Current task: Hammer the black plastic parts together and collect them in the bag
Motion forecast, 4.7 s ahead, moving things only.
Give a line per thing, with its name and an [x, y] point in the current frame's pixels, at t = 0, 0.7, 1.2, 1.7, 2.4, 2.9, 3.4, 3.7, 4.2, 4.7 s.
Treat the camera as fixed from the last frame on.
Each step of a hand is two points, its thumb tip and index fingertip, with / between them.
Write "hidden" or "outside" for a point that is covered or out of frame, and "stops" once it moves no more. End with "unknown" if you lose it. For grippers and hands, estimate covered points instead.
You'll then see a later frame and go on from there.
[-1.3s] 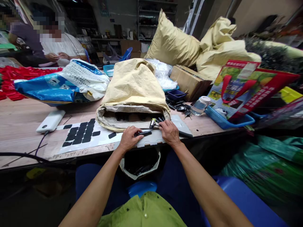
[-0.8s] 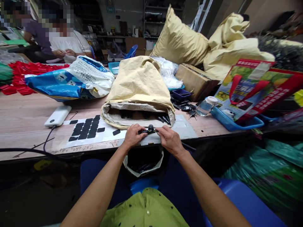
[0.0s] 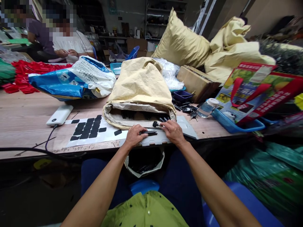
small mallet with black handle: [169, 129] [168, 130] [169, 130] [169, 131] [169, 130] [170, 129] [163, 135] [167, 135] [171, 130] [171, 130]
black plastic part: [149, 133] [150, 133] [155, 161] hidden hidden hidden hidden hidden hidden hidden
black plastic part: hidden hidden hidden hidden [140, 127] [145, 133] [142, 132] [144, 132] stops
left hand: [147, 134]/[148, 131] [147, 131]/[148, 132] [153, 161]/[155, 159] [126, 115]/[127, 117] [140, 128]/[140, 125] [147, 135]/[147, 131] [146, 134]/[146, 131] [146, 133]/[146, 131] [144, 133]/[146, 130] [143, 129]/[145, 133]
right hand: [163, 127]/[160, 124] [162, 128]/[160, 126] [162, 129]/[160, 126] [162, 128]/[161, 126] [162, 128]/[161, 127] [162, 125]/[160, 123] [156, 131]/[151, 128] [159, 131]/[155, 128] [165, 127]/[162, 126] [164, 128]/[162, 126]

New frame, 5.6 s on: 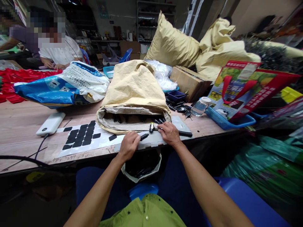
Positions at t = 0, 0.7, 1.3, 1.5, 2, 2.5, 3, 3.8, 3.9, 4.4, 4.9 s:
black plastic part: hidden hidden hidden [138, 133] [140, 134] [140, 134] [139, 133] [139, 133] [140, 133] [153, 163] hidden
left hand: [140, 136]/[141, 144] [124, 122]/[124, 124] [120, 118]/[117, 118] [139, 134]/[138, 131] [141, 136]/[141, 133] [141, 137]/[141, 133] [140, 135]/[141, 132] [137, 130]/[138, 137] [137, 130]/[138, 137] [152, 163]/[152, 164] [122, 117]/[122, 119]
right hand: [159, 129]/[157, 127] [160, 129]/[157, 127] [159, 129]/[158, 127] [159, 129]/[158, 127] [159, 128]/[157, 125] [155, 132]/[151, 129] [156, 126]/[153, 125] [158, 128]/[156, 127] stops

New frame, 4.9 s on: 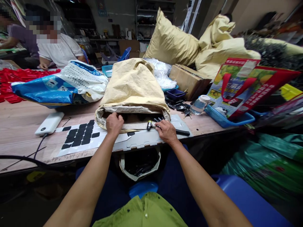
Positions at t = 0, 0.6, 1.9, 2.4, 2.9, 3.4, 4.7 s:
black plastic part: hidden [137, 127] [142, 133] [142, 134] [142, 133] [143, 133] [148, 163]
left hand: [121, 116]/[121, 118] [138, 129]/[137, 127] [143, 135]/[142, 132] [141, 136]/[141, 130] [140, 136]/[142, 132] [139, 136]/[142, 131] [144, 164]/[146, 163]
right hand: [157, 127]/[155, 125] [157, 127]/[156, 126] [152, 129]/[148, 127] [155, 125]/[152, 123] [157, 127]/[154, 126] stops

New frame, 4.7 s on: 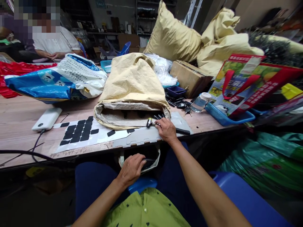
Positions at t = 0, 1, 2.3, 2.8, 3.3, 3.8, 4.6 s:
small mallet with black handle: [164, 127] [164, 127] [160, 132] [165, 126] stops
black plastic part: hidden [137, 129] [141, 131] [141, 131] [141, 130] [141, 130] [145, 159]
left hand: [144, 161]/[145, 160] [137, 130]/[136, 129] [143, 133]/[142, 131] [141, 131]/[142, 130] [141, 130]/[142, 129] [142, 132]/[142, 129] [143, 162]/[146, 159]
right hand: [156, 125]/[155, 123] [157, 125]/[156, 124] [151, 128]/[148, 127] [157, 124]/[155, 122] stops

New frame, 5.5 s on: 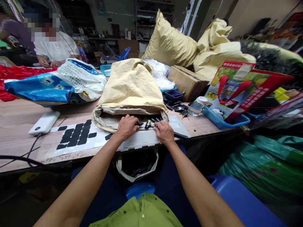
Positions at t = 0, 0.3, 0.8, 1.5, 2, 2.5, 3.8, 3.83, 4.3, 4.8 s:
small mallet with black handle: [163, 130] [163, 130] [163, 133] [156, 138] [162, 130] stops
black plastic part: [137, 124] [138, 133] [139, 132] [139, 132] [139, 132] [138, 132] hidden hidden hidden hidden
black plastic part: hidden hidden hidden hidden hidden hidden hidden hidden [135, 121] [141, 132]
left hand: [138, 126]/[138, 124] [141, 134]/[140, 132] [141, 134]/[140, 131] [140, 135]/[139, 132] [138, 135]/[138, 131] [137, 135]/[138, 131] [142, 119]/[141, 122] [142, 118]/[141, 121] [135, 124]/[134, 122] [140, 134]/[139, 132]
right hand: [155, 127]/[154, 126] [155, 127]/[154, 125] [155, 128]/[152, 126] [148, 132]/[145, 131] [155, 126]/[153, 125] stops

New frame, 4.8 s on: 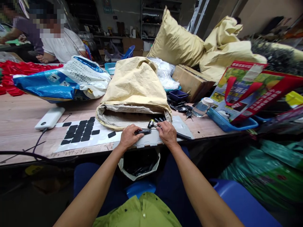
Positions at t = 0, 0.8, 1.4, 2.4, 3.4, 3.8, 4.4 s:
small mallet with black handle: [166, 130] [162, 137] [164, 130] stops
left hand: [143, 134]/[142, 131] [143, 133]/[142, 131] [140, 134]/[141, 130] [141, 131]/[141, 131] [141, 149]/[140, 151] [125, 111]/[122, 110] [140, 133]/[140, 131]
right hand: [158, 126]/[157, 125] [154, 130]/[150, 127] [156, 125]/[153, 123] [157, 127]/[155, 125] stops

